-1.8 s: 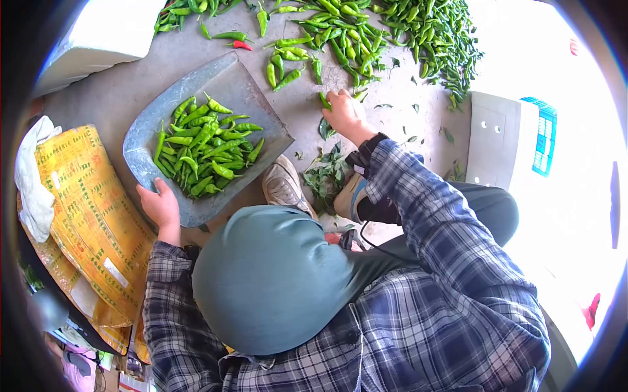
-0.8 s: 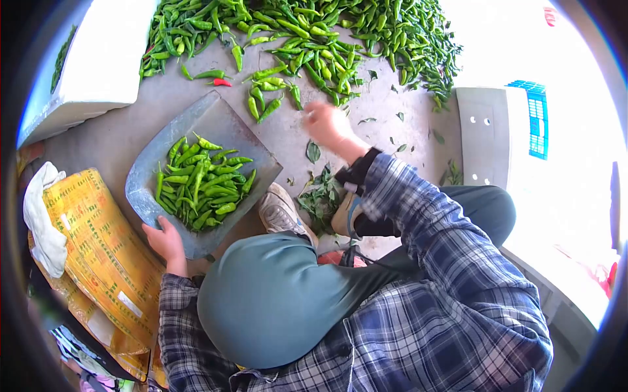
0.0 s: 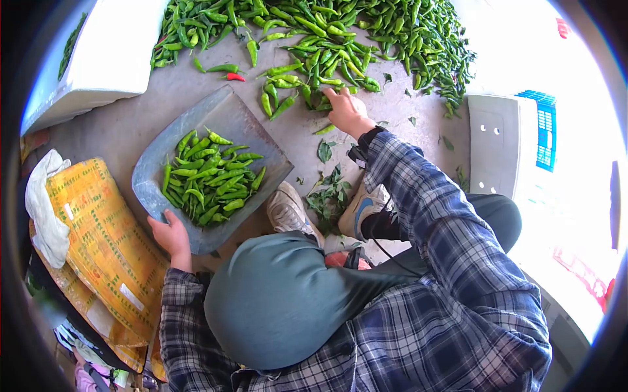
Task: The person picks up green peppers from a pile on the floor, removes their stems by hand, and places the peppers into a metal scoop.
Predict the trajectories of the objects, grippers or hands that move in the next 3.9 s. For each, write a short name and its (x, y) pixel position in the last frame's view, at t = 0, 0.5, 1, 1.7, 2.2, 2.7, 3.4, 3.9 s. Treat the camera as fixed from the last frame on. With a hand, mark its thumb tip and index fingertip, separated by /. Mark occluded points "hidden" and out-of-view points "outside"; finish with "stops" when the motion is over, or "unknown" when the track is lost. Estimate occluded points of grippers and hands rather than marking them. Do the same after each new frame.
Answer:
slender green pepper: hidden (341, 106) (341, 106) (341, 106) (341, 106) (341, 106) (262, 142) (250, 147)
short light green pepper: (266, 104) (266, 104) (266, 104) (265, 102) (224, 130) stops
small pale green pepper: (324, 128) (312, 136) hidden hidden hidden hidden hidden hidden
right hand: (333, 113)/(329, 92) (297, 121)/(294, 111) (335, 135)/(332, 132) (262, 119)/(262, 98) (266, 109)/(272, 91) (227, 146)/(236, 125) (267, 158)/(269, 148) (302, 99)/(309, 92)

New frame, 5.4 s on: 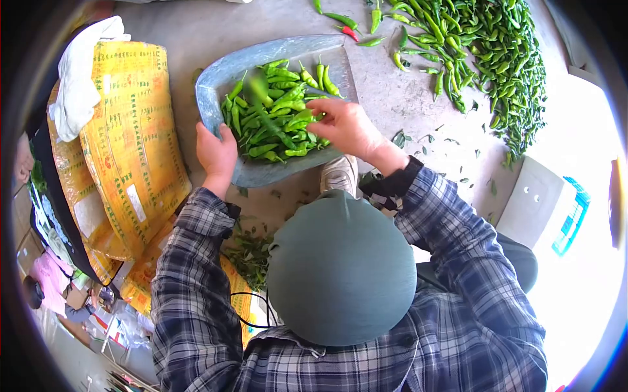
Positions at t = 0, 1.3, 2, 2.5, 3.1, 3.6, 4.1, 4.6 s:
metal scoop: (277, 110) (286, 108) (289, 104) stops
curved yellow-green pepper: (397, 61) (397, 61) (403, 69) (405, 80) (405, 80) (402, 96) (401, 87) (401, 87)
right hand: (316, 126)/(312, 110) (390, 157)/(390, 153) (404, 77)/(408, 76) (417, 97)/(414, 97) (423, 91)/(422, 91) (404, 98)/(406, 101) (419, 61)/(420, 66) (418, 91)/(417, 103)

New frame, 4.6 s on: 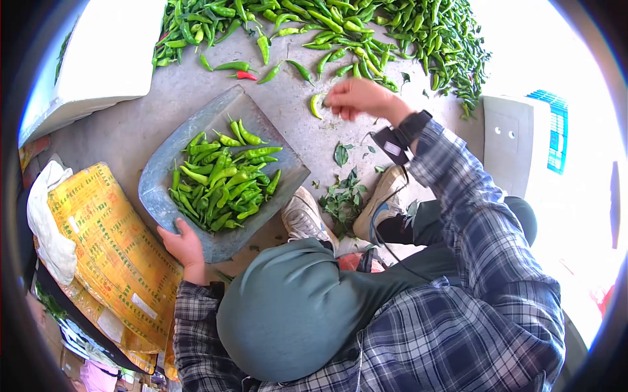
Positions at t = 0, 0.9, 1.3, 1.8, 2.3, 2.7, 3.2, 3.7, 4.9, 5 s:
thick light green pepper: (263, 48) (263, 48) (263, 48) (263, 48) (261, 41) (266, 50) (256, 44) hidden (278, 213) (275, 225)
long green pepper: (233, 66) (233, 66) (233, 66) (233, 66) (242, 61) (252, 64) (252, 64) (249, 63) (257, 189) (254, 201)
dark green pepper: (299, 71) (299, 71) (286, 84) hidden hidden hidden hidden hidden hidden hidden
left hand: (177, 218)/(165, 220) (177, 219)/(162, 221) (177, 219)/(164, 220) (177, 218)/(162, 220) (177, 218)/(161, 221) (177, 218)/(161, 221) (177, 219)/(161, 221) (177, 218)/(161, 222) (243, 225)/(217, 206) (268, 224)/(245, 202)
right hand: (327, 106)/(334, 117) (305, 66)/(312, 57) (282, 98)/(286, 88) (269, 76)/(269, 69) (252, 68)/(260, 63) (262, 38)/(270, 34) (226, 102)/(231, 93) (259, 62)/(265, 54) (258, 193)/(253, 184) (253, 203)/(249, 194)

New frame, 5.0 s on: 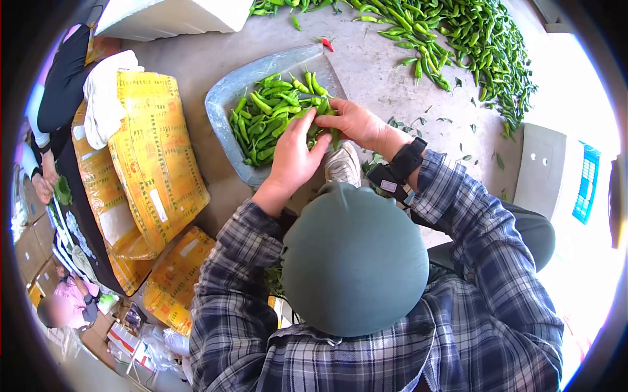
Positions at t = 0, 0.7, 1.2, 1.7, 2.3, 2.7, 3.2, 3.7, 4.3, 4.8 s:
metal scoop: (275, 113) (275, 113) (275, 113) (275, 113) (275, 113) (275, 113) (275, 113) (275, 113) (282, 115) (274, 126)
thick light green pepper: (334, 131) (343, 117) (350, 133) (327, 128) (351, 133) (356, 124) (341, 113) (333, 110) hidden hidden
long green pepper: (317, 120) (327, 124) (329, 130) (307, 133) (331, 141) (328, 134) (328, 126) (335, 115) hidden hidden
left hand: (325, 136)/(312, 111) (337, 133)/(344, 130) (339, 145)/(333, 148) (319, 131)/(328, 135) (343, 124)/(357, 129) (333, 114)/(354, 119) (324, 107)/(341, 104) (339, 119)/(345, 111) (240, 115)/(215, 97) (223, 134)/(222, 134)
right hand: (317, 117)/(314, 114) (342, 93)/(328, 100) (361, 109)/(357, 115) (386, 142)/(387, 144) (347, 113)/(343, 115) (365, 111)/(357, 109) (351, 127)/(346, 117) (343, 130)/(337, 122) (416, 82)/(415, 85) (410, 66)/(414, 57)

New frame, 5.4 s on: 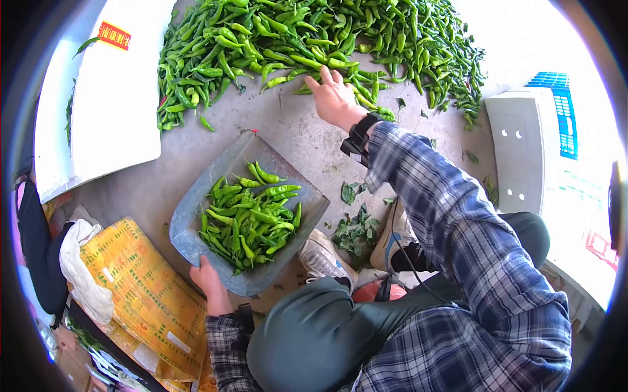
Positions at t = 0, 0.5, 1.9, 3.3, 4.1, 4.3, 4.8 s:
left hand: (203, 255)/(203, 251) (198, 256)/(187, 252) stops
right hand: (323, 101)/(307, 81) (349, 116)/(343, 108) (296, 187)/(288, 177) (350, 118)/(346, 106) (339, 131)/(336, 125) (357, 167)/(354, 162) (336, 141)/(330, 133)

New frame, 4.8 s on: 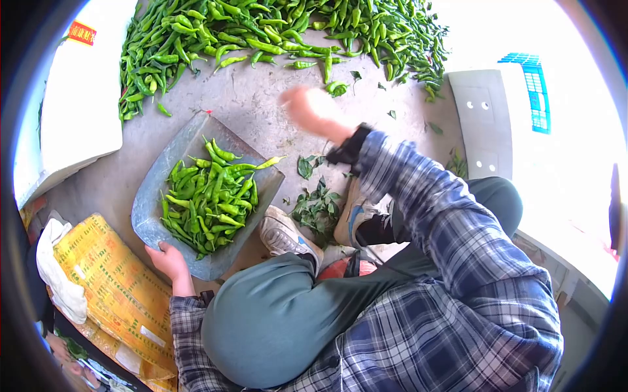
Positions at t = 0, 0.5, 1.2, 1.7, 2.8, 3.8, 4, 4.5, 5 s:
straight green pepper: (328, 68) (328, 68) (328, 68) (328, 68) (301, 84) hidden hidden hidden hidden
right hand: (288, 113)/(282, 106) (326, 92)/(326, 83) (311, 101)/(321, 96) (255, 147)/(250, 131) (311, 92)/(314, 84) (246, 130)/(241, 118) (247, 64)/(244, 59) (262, 77)/(259, 73) (224, 66)/(210, 54)

